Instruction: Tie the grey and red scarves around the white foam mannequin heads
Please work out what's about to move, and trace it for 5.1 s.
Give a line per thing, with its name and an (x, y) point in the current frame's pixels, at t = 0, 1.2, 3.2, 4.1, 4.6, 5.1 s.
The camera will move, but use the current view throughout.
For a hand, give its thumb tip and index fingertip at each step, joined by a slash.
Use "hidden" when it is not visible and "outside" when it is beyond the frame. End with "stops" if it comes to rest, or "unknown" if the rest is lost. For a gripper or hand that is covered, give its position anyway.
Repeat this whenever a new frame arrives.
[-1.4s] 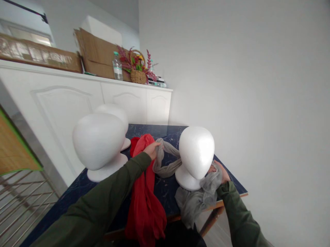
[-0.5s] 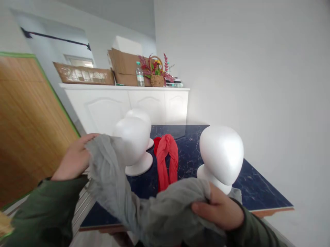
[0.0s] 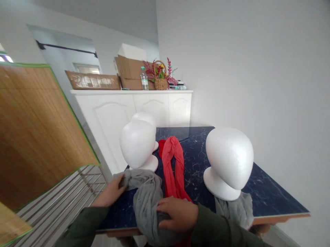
grey scarf: (148, 202) (156, 191) stops
white foam mannequin head: (228, 163) (228, 163) (209, 148) (151, 169) (107, 185) (101, 182)
right hand: (161, 229)/(156, 215) (244, 181)/(241, 179) (203, 170)/(216, 157) unknown

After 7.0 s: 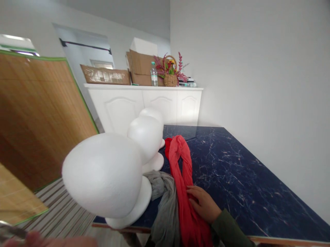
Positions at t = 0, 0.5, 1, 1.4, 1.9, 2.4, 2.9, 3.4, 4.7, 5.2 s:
grey scarf: (165, 209) (165, 209) (165, 209) (165, 209) (173, 210) (191, 215) hidden hidden hidden (291, 111)
coral red scarf: (185, 187) (185, 187) (185, 187) (185, 187) (185, 187) (185, 187) (185, 187) (185, 187) (195, 181) (189, 164)
white foam mannequin head: (106, 177) (101, 177) (200, 142) (225, 148) (227, 149) stops
right hand: (192, 200)/(185, 191) (194, 194)/(189, 185) (214, 189)/(220, 161) (221, 169)/(231, 157) (224, 178)/(234, 171) (172, 214)/(166, 186) (196, 178)/(188, 175) (205, 189)/(170, 214) (263, 182)/(254, 182) (267, 115)/(268, 118)

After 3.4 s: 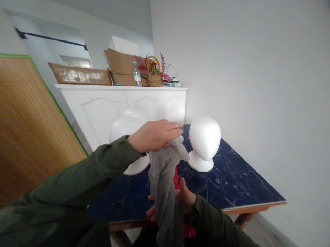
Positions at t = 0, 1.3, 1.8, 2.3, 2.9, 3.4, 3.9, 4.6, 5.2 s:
grey scarf: (166, 184) (214, 144) (234, 111) (231, 153) (218, 176) (211, 179) (210, 182) (206, 185) (211, 179)
coral red scarf: (176, 180) (176, 173) (173, 159) stops
left hand: (174, 141)/(181, 135) (151, 77)/(152, 75) (164, 96)/(161, 95) (176, 118)/(176, 121) (196, 165)/(201, 165) (205, 167)/(204, 152) unknown
right hand: (181, 176)/(152, 201) (222, 163)/(218, 164) (233, 111)/(234, 114) (220, 133)/(219, 134) (210, 163)/(207, 161) (200, 164)/(199, 163) (203, 163)/(198, 161) (203, 166)/(200, 166) (212, 165)/(215, 167)

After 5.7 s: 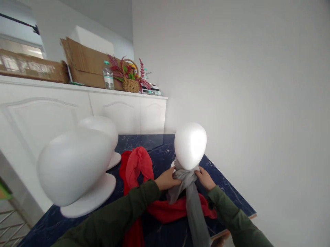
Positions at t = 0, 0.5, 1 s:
grey scarf: (189, 187) (193, 156) (196, 169)
white foam mannequin head: (190, 148) (193, 131) (194, 133)
left hand: (180, 182)/(180, 169) (190, 149)/(186, 143) (185, 178)/(182, 169)
right hand: (195, 170)/(192, 166) (196, 144)/(195, 143) (196, 160)/(200, 154)

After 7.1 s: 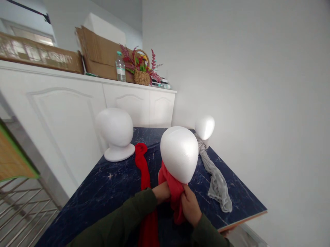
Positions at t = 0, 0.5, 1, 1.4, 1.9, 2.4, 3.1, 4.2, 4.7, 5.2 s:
coral red scarf: (174, 191) (174, 189) (178, 189) (172, 188) (183, 174) (209, 158) (209, 162) stops
dark red scarf: (145, 182) (145, 182) (145, 182) (145, 182) (145, 182) (145, 182) (147, 196) (171, 184) (178, 207) outside
white foam mannequin head: (179, 156) (179, 156) (179, 156) (179, 156) (191, 146) (217, 141) stops
white foam mannequin head: (115, 133) (115, 133) (115, 133) (115, 133) (115, 133) (115, 133) (115, 133) (117, 133) (171, 171) (169, 178)
right hand: (183, 193)/(176, 185) (168, 204)/(172, 191) (174, 202)/(176, 201) (190, 186)/(189, 188) unknown

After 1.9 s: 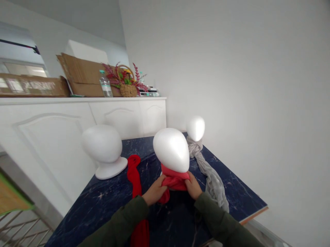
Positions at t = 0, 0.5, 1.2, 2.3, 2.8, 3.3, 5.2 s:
coral red scarf: (174, 182) (203, 160) (203, 163) stops
dark red scarf: (137, 192) (137, 192) (131, 212) (148, 194) (142, 231) hidden outside
white foam mannequin head: (171, 153) (206, 141) stops
white foam mannequin head: (104, 150) (104, 150) (104, 150) (105, 150) (159, 181) (146, 192) (146, 192)
left hand: (167, 186)/(172, 181) (199, 164)/(199, 160) (139, 206)/(147, 191) (117, 164)/(104, 162) (160, 207)/(159, 190) outside/(153, 240) (160, 242)/(163, 240)

